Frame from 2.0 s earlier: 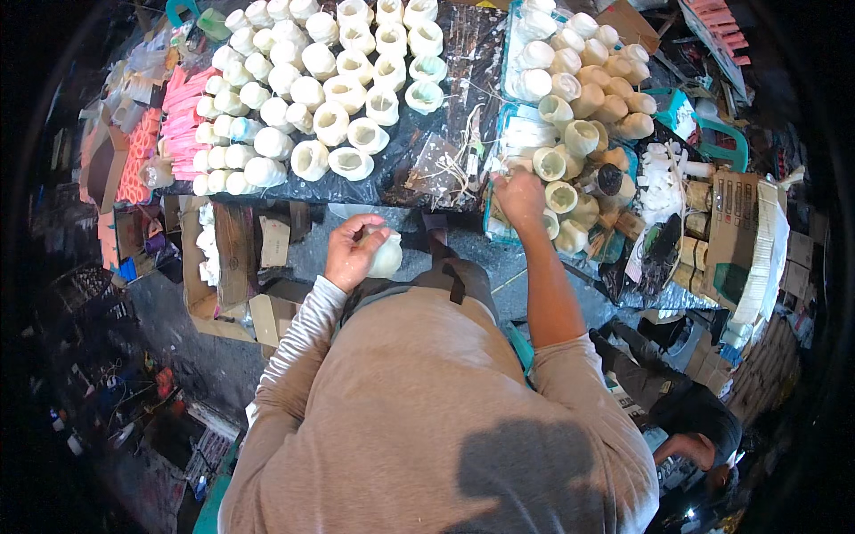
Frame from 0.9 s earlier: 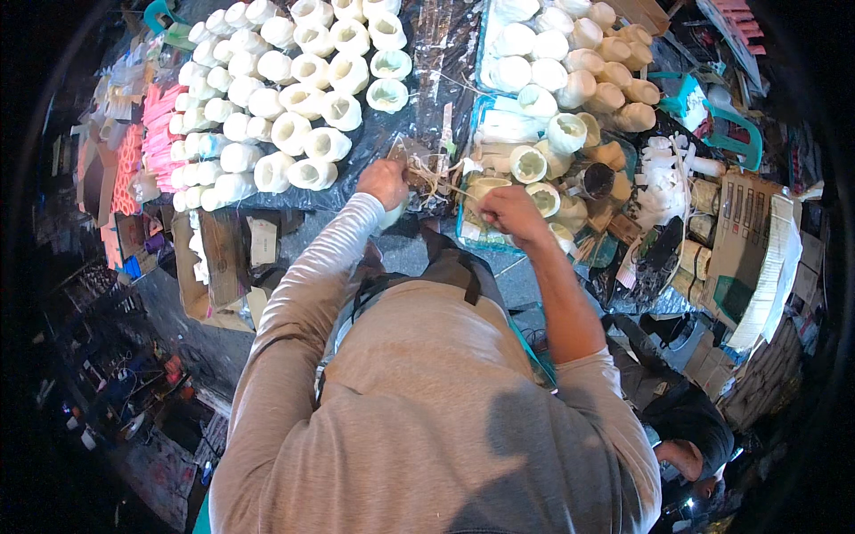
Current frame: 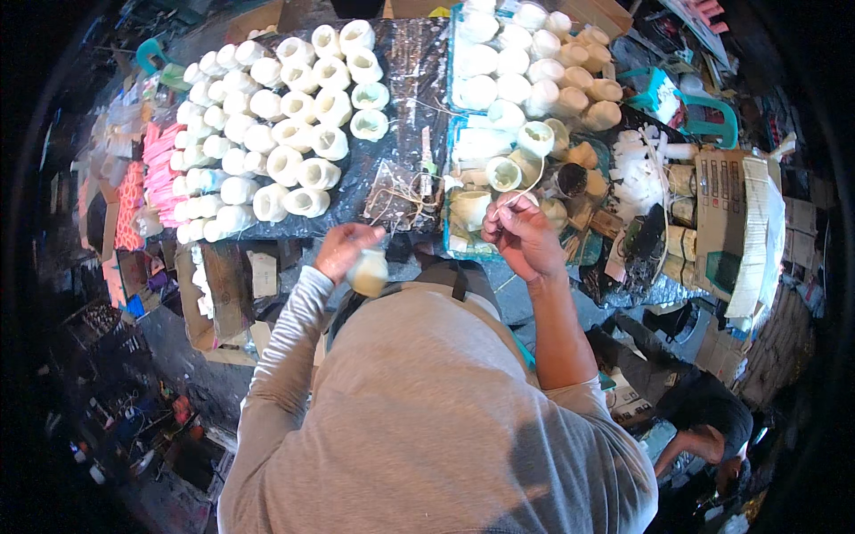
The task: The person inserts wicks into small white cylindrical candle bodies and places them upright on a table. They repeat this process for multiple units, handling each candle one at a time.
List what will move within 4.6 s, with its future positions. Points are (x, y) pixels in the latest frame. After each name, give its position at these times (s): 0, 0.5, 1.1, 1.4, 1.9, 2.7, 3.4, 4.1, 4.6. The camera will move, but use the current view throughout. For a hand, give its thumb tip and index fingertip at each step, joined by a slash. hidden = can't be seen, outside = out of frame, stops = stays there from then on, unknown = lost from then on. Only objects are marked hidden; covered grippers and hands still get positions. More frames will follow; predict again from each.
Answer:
white cylindrical candle body: (367, 271) (370, 269) (368, 283) (369, 279) (363, 270) (346, 279) (353, 282) (348, 283) (311, 289)
white wick string: (529, 187) (469, 225) (476, 253) (475, 249) (463, 244) (441, 274) (433, 276) (450, 274) (385, 266)
left hand: (377, 232)/(374, 236) (386, 290)/(376, 253) (385, 299)/(375, 271) (388, 294)/(377, 264) (384, 286)/(371, 257) (379, 298)/(359, 264) (388, 296)/(356, 262) (391, 293)/(333, 244) (341, 294)/(289, 270)
right hand: (502, 210)/(500, 210) (412, 259)/(409, 254) (389, 281)/(388, 273) (389, 277)/(389, 266) (381, 271)/(382, 264) (355, 291)/(353, 284) (368, 286)/(359, 287) (354, 276)/(353, 270) (306, 284)/(302, 270)

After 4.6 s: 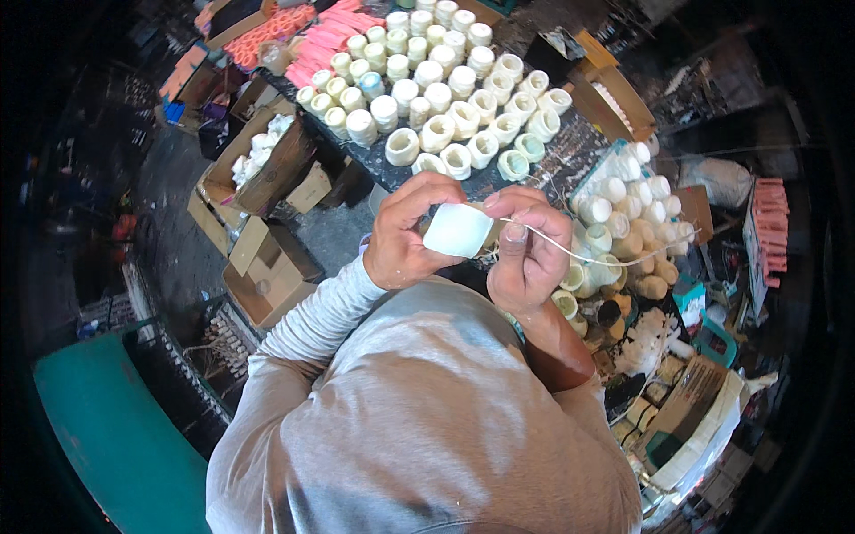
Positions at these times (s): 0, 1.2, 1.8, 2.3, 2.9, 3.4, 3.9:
white cylindrical candle body: (458, 231) (431, 219) (449, 232) (439, 236) (448, 233) (452, 229) (455, 229)
white wick string: (583, 258) (539, 263) (554, 263) (555, 267) (554, 261) (544, 277) (516, 265)
left hand: (471, 254)/(464, 203) (450, 229)/(448, 207) (476, 271)/(465, 183) (466, 266)/(451, 212) (472, 253)/(457, 220) (470, 246)/(459, 209) (472, 243)/(459, 199)
right hand: (504, 223)/(514, 213) (450, 230)/(459, 226) (465, 238)/(481, 235) (468, 242)/(481, 237) (463, 233)/(470, 230) (463, 230)/(469, 229) (470, 235)/(467, 225)

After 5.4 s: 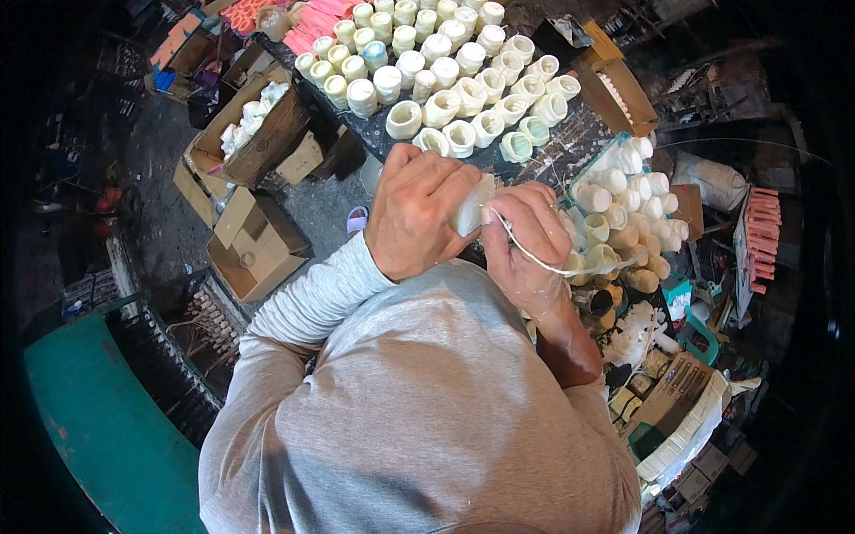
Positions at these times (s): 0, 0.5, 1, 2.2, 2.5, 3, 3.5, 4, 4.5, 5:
white cylindrical candle body: (473, 206) (473, 195) (479, 191) (463, 179) (462, 178) (469, 206) (452, 201) (446, 186) (455, 186) (445, 185)
white wick string: (545, 266) (543, 264) (550, 255) (467, 158) (448, 138) (457, 154) hidden hidden hidden hidden
left hand: (483, 218)/(477, 177) (481, 211)/(477, 166) (478, 204)/(483, 161) (476, 186)/(456, 147) (475, 217)/(444, 146) (470, 245)/(461, 172) (443, 195)/(455, 179) (444, 182)/(456, 170) (438, 183)/(468, 170) (443, 180)/(459, 175)
right hand: (488, 213)/(491, 203) (489, 209)/(491, 197) (495, 202)/(499, 195) (476, 197)/(495, 167) (478, 201)/(496, 172) (486, 215)/(487, 188) (478, 198)/(472, 172) (464, 200)/(465, 190) (473, 199)/(476, 190) (458, 192)/(462, 187)

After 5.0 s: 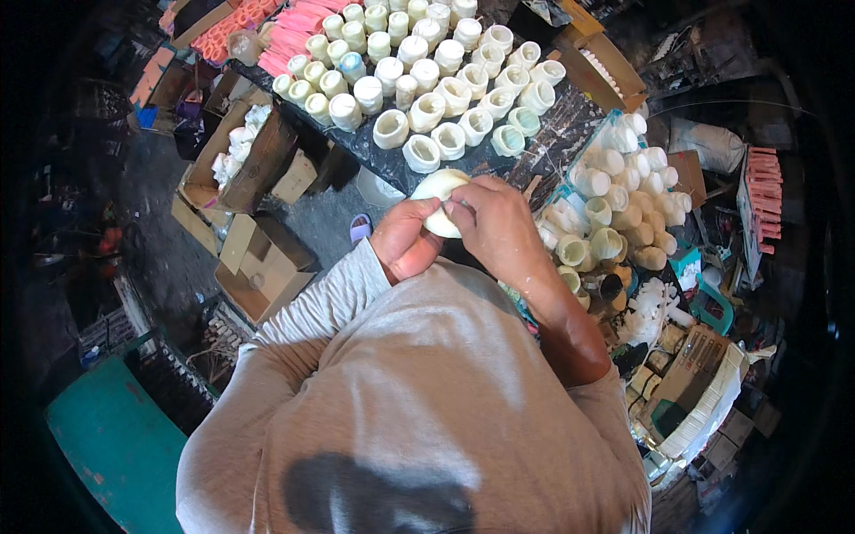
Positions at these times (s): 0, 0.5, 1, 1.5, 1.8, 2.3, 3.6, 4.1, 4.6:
white cylindrical candle body: (440, 200) (434, 192) (432, 191) (431, 203) (430, 205) (431, 208) (461, 200) (480, 207) (480, 190)
white wick string: hidden hidden hidden hidden hidden hidden (418, 165) (437, 168) (500, 215)
left hand: (437, 194)/(454, 186) (429, 187)/(445, 180) (437, 194)/(447, 181) (428, 195)/(443, 193) (426, 195)/(442, 188) (433, 199)/(445, 193) (461, 192)/(408, 150) (475, 198)/(422, 155) (456, 167)/(454, 162)
right hand: (453, 208)/(457, 202) (451, 195)/(455, 190) (443, 201)/(452, 195) (446, 207)/(451, 196) (442, 210)/(444, 203) (444, 214)/(449, 208) (488, 238)/(490, 234) (498, 254)/(501, 252) (501, 242)/(510, 211)

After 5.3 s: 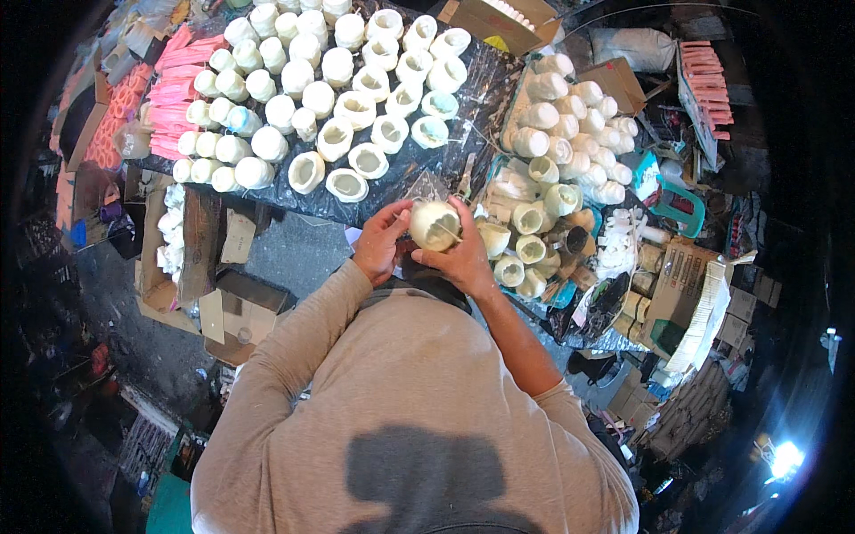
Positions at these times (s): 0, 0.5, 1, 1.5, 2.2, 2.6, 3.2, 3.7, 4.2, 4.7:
white cylindrical candle body: (434, 226) (433, 207) (415, 165) stops
white wick string: hidden hidden hidden hidden (426, 207) (442, 211) (468, 217) (492, 226) (501, 254) (534, 311)
left hand: (402, 213)/(411, 208) (405, 199)/(409, 195) (408, 181)/(386, 165) (399, 219)/(391, 196) (407, 223)/(406, 217) (435, 218)/(432, 214) (444, 247)/(441, 238) (449, 245)/(446, 241) (466, 266)/(462, 264) (502, 217)/(507, 201)
right hand: (420, 252)/(452, 197) (429, 227)/(429, 187) (414, 181)/(420, 156) (436, 201)/(445, 168) (441, 207)/(445, 186) (446, 211)/(441, 216) (494, 194)/(482, 190) (531, 206)/(521, 200) (543, 238)/(538, 240) (571, 265)/(562, 265)

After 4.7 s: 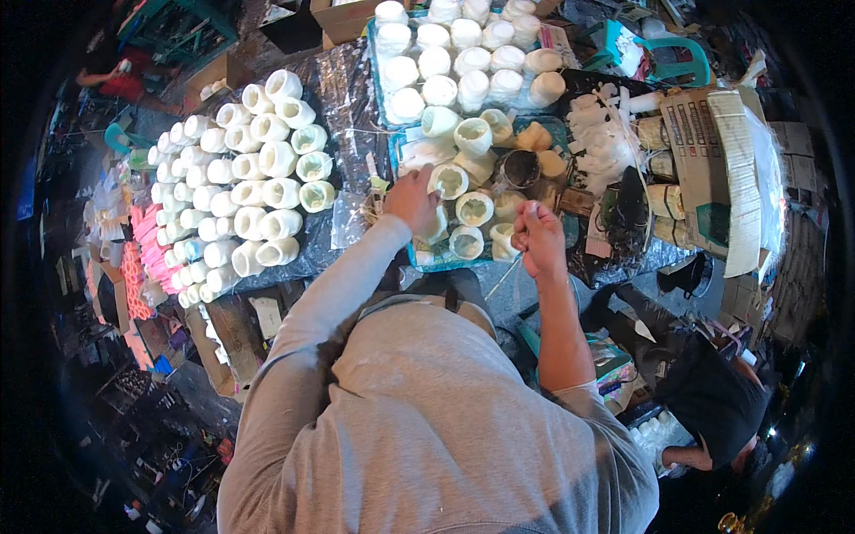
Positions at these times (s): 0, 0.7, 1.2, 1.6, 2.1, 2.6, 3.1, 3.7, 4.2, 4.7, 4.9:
white cylindrical candle body: (432, 224) (397, 244) (295, 305) (280, 309) (274, 305) (271, 302) (278, 301) (278, 304) (282, 308) (286, 305) (289, 305)
white wick string: (505, 276) (457, 291) (413, 303) (343, 289) (265, 333) (261, 322) (265, 325) (283, 336) (285, 337) hidden hidden
left hand: (433, 192)/(430, 173) (398, 305)/(376, 216) (321, 300)/(284, 290) (305, 304)/(271, 297) (288, 303)/(263, 295) (278, 304)/(258, 293) (282, 312)/(263, 294) (285, 309)/(265, 298) (290, 307)/(269, 300) (295, 306)/(272, 295) (298, 307)/(274, 294)
right hand: (527, 202)/(518, 207) (408, 259)/(404, 213) (382, 242)/(391, 244) (355, 281)/(333, 253) (286, 338)/(271, 318) (283, 326)/(275, 319) (286, 329)/(279, 324) (295, 332)/(281, 317) (295, 327)/(282, 319) (294, 326)/(281, 312) (300, 326)/(289, 312)

